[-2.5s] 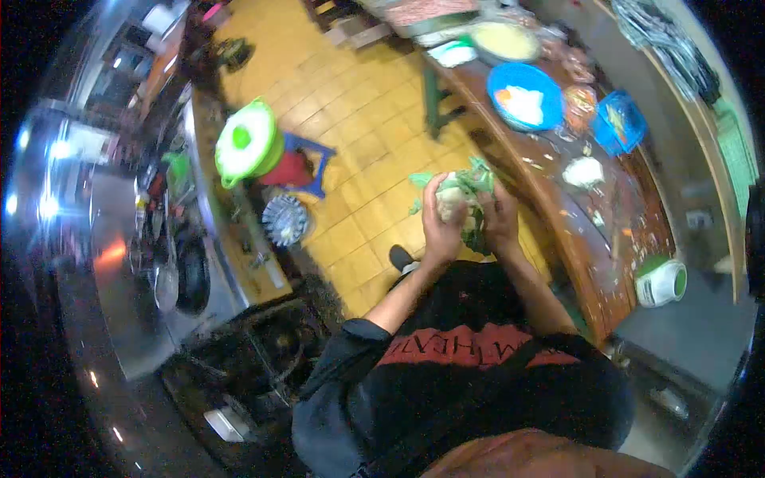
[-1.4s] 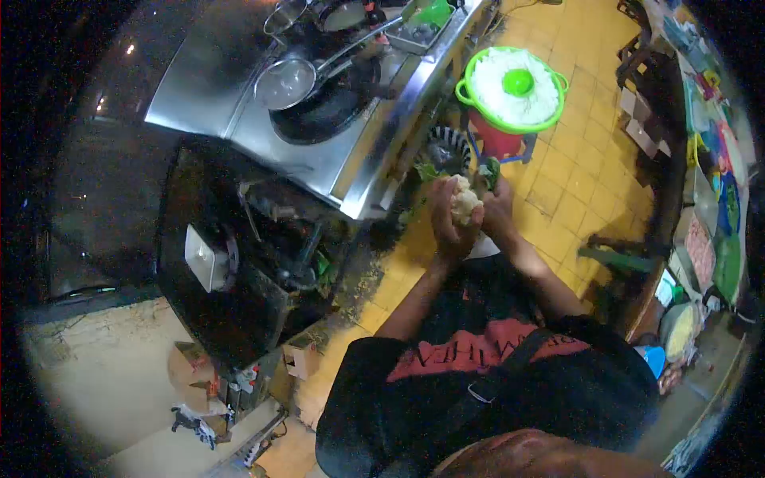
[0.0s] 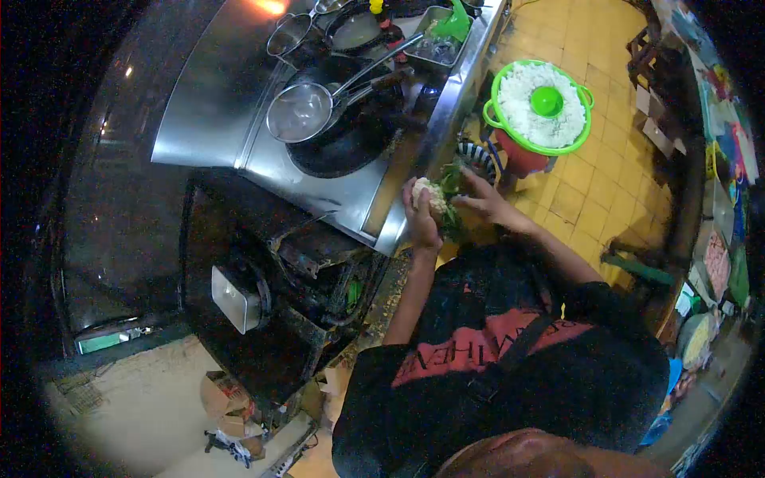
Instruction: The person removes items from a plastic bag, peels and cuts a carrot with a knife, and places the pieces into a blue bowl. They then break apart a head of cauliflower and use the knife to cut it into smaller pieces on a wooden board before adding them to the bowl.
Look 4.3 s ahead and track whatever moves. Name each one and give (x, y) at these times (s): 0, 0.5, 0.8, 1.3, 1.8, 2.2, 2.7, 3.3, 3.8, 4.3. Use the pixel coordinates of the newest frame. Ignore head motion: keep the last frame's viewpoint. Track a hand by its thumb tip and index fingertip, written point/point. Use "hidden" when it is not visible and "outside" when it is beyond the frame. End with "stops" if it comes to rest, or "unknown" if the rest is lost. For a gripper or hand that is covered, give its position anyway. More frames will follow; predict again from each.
cauliflower head: (430, 198) (456, 195) (476, 203) (451, 201) (461, 198) (466, 194) (472, 194) (465, 197) stops
green cauliflower leaves: (449, 191) (467, 185) (478, 179) (453, 187) (432, 175) (450, 184) (472, 176) (455, 183) (439, 172) (445, 164)
left hand: (423, 188)/(414, 176) (467, 185)/(447, 172) (484, 202)/(463, 181) (466, 209)/(431, 173) (483, 216)/(441, 173) (485, 194)/(461, 175) (496, 201)/(469, 174) (482, 216)/(453, 167) (484, 194)/(464, 181) (483, 187)/(472, 173)
right hand: (458, 192)/(456, 173) (471, 184)/(466, 172) (497, 147)/(494, 152) (466, 152)/(472, 139) (477, 194)/(479, 194) (483, 189)/(479, 177) (492, 175)/(487, 169) (479, 193)/(467, 184) (487, 189)/(485, 168) (489, 187)/(484, 174)

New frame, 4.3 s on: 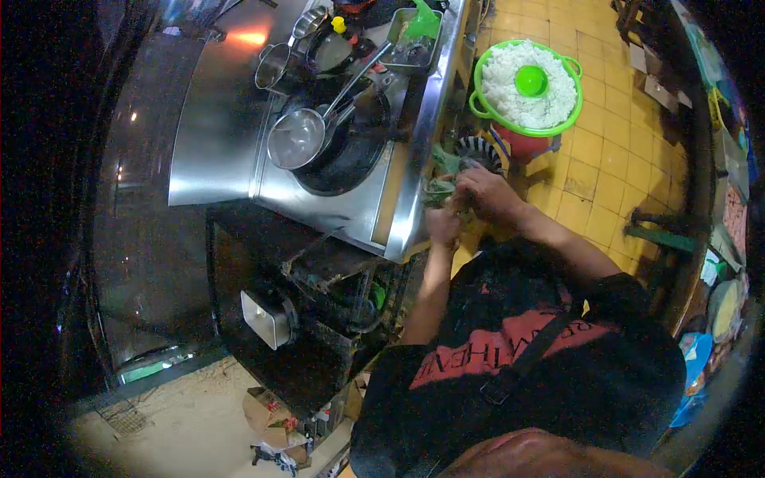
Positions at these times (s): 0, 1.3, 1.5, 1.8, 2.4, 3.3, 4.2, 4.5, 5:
cauliflower head: (445, 195) (458, 225) (447, 230) (432, 241) (596, 327) (643, 443) (648, 440) (646, 441) (652, 444)
green cauliflower leaves: (446, 163) (460, 188) (481, 159) (469, 173) (469, 173) hidden hidden hidden hidden
left hand: (461, 188)/(451, 175) (472, 226)/(452, 205) (456, 230)/(438, 212) (433, 245)/(420, 218) (595, 323)/(606, 308) (631, 446)/(652, 434) (651, 447)/(655, 440) (646, 448)/(649, 443) (664, 436)/(656, 436)
right hand: (469, 186)/(461, 174) (464, 213)/(471, 208) (472, 176)/(471, 180) (463, 156)/(467, 156) (604, 332)/(605, 325) (646, 448)/(652, 443) (646, 445)/(645, 442) (640, 445)/(644, 442) (648, 457)/(652, 453)

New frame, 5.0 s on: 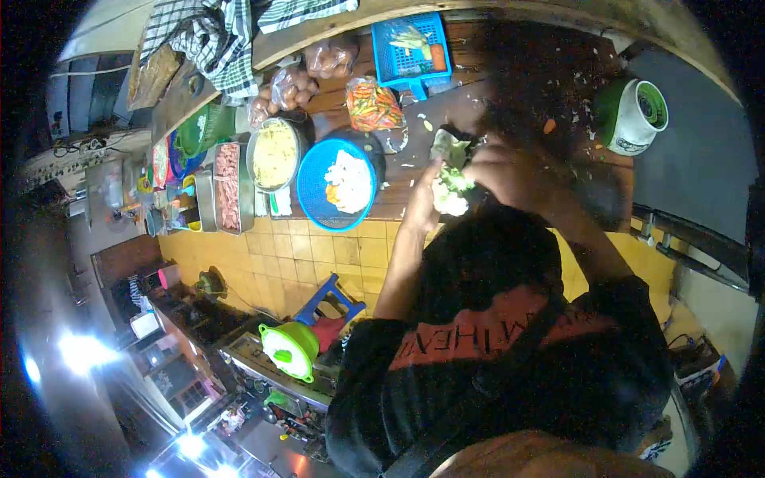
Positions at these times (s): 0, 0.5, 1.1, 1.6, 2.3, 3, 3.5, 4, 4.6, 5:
cauliflower head: (452, 189) (475, 222) (494, 191) (488, 160) (498, 147) (492, 142) (486, 161) (434, 243) (382, 374) (371, 410)
large kitchen knife: hidden hidden hidden hidden (530, 142) (522, 151) (523, 118) (484, 135) (363, 310) (315, 419)
left hand: (435, 153)/(456, 155) (475, 187)/(481, 195) (492, 192)/(491, 168) (492, 173)/(476, 138) (516, 160)/(489, 122) (512, 150)/(484, 134) (484, 169)/(472, 137) (417, 246)/(410, 215) (373, 377)/(365, 359) (370, 414)/(358, 403)
right hand: (483, 171)/(471, 164) (485, 218)/(479, 212) (518, 184)/(517, 177) (570, 165)/(580, 148) (543, 183)/(547, 166) (535, 178)/(533, 170) (532, 163)/(538, 149) (503, 150)/(502, 136) (398, 297)/(393, 282) (342, 403)/(339, 395)

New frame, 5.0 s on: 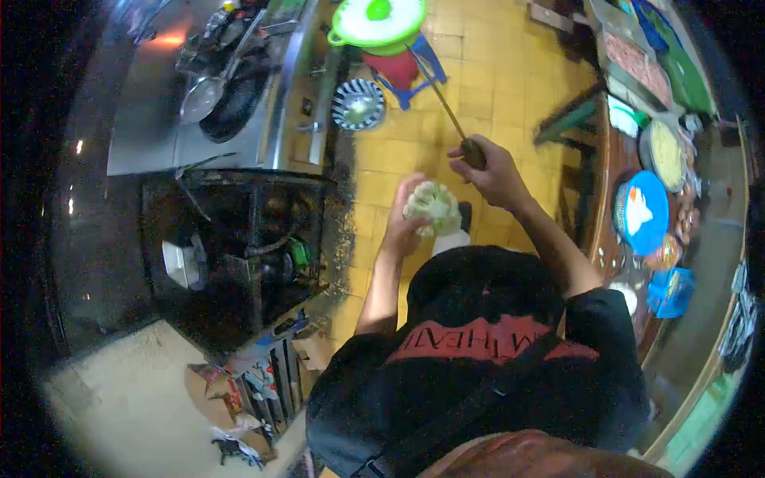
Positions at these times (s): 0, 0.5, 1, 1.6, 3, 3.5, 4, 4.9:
cauliflower head: (432, 208) (568, 232) (603, 340) (614, 327) (613, 327) (608, 328) (656, 295) (673, 291)
large kitchen knife: (447, 110) (617, 231) (635, 366) (613, 382) (615, 356) (602, 334) (608, 341) (611, 361)
small cauliflower chunk: hidden hidden hidden hidden hidden hidden (614, 355) (618, 336)
left hand: (433, 212)/(429, 176) (584, 254)/(610, 226) (612, 361)/(626, 347) (620, 349)/(634, 342) (619, 343)/(633, 340) (616, 336)/(629, 336) (668, 314)/(672, 308) (617, 335)/(627, 335)
right hand: (456, 160)/(461, 151) (593, 250)/(600, 248) (622, 362)/(620, 363) (603, 386)/(601, 387) (596, 365)/(597, 365) (593, 337)/(591, 335) (592, 354)/(590, 353) (594, 371)/(600, 371)

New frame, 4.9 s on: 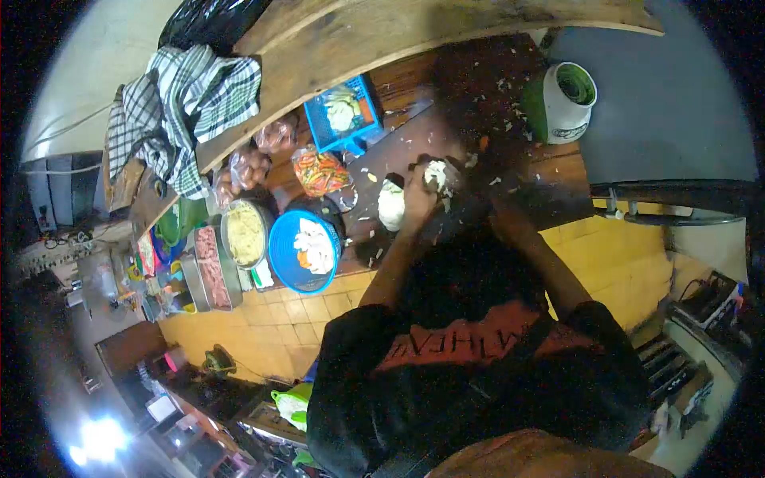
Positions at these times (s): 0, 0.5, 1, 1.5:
right hand: (491, 209)/(489, 187) (485, 206)/(478, 193) (478, 200)/(477, 192) (481, 201)/(479, 194)

